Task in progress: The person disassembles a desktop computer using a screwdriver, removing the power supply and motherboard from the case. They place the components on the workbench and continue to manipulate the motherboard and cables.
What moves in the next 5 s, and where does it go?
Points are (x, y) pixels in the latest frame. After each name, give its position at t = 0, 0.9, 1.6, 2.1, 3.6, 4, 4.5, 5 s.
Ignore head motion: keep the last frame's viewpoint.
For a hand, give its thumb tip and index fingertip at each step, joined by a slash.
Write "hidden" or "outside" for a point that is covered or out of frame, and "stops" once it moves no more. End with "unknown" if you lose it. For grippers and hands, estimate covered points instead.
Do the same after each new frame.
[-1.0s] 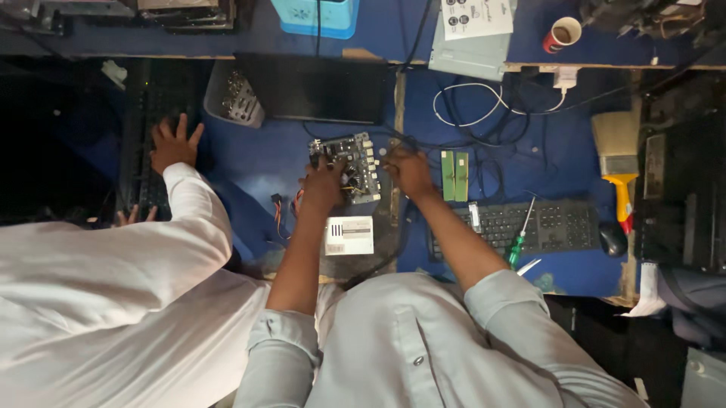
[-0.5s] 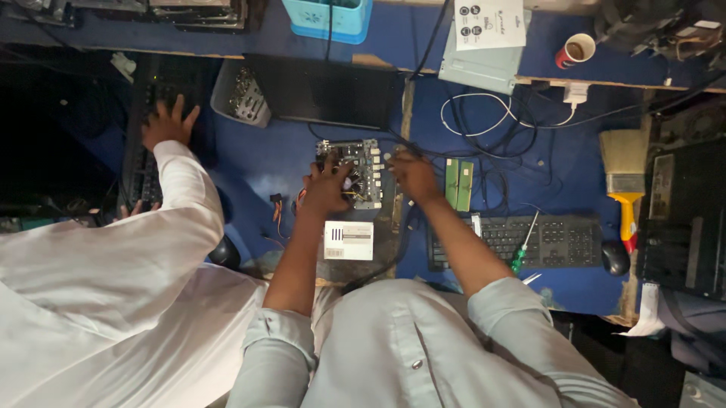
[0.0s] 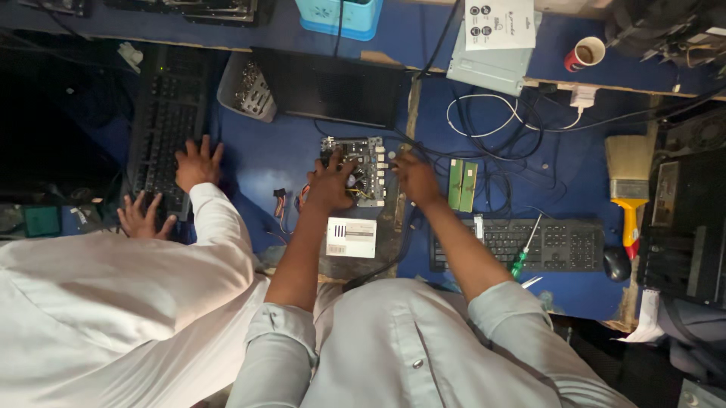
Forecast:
black cable with connector: (407, 146) (408, 148) (413, 177) (424, 182) (406, 147) (403, 146) (401, 156) (402, 146)
right hand: (397, 171)/(393, 161) (393, 171)/(388, 162) (421, 199)/(415, 195) (433, 196)/(431, 192) (400, 172)/(391, 167) stops

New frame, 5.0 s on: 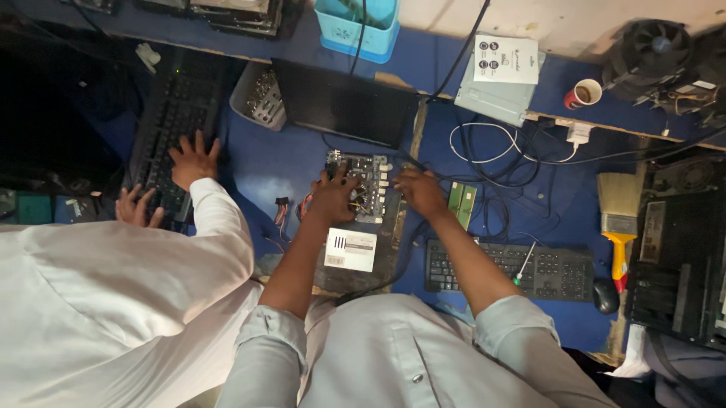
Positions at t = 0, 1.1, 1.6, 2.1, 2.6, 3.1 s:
black cable with connector: (408, 165) (421, 207) (418, 206) (413, 202) stops
right hand: (402, 187)/(396, 182) (421, 226)/(425, 225) (421, 223)/(420, 218) (410, 217)/(410, 210) stops

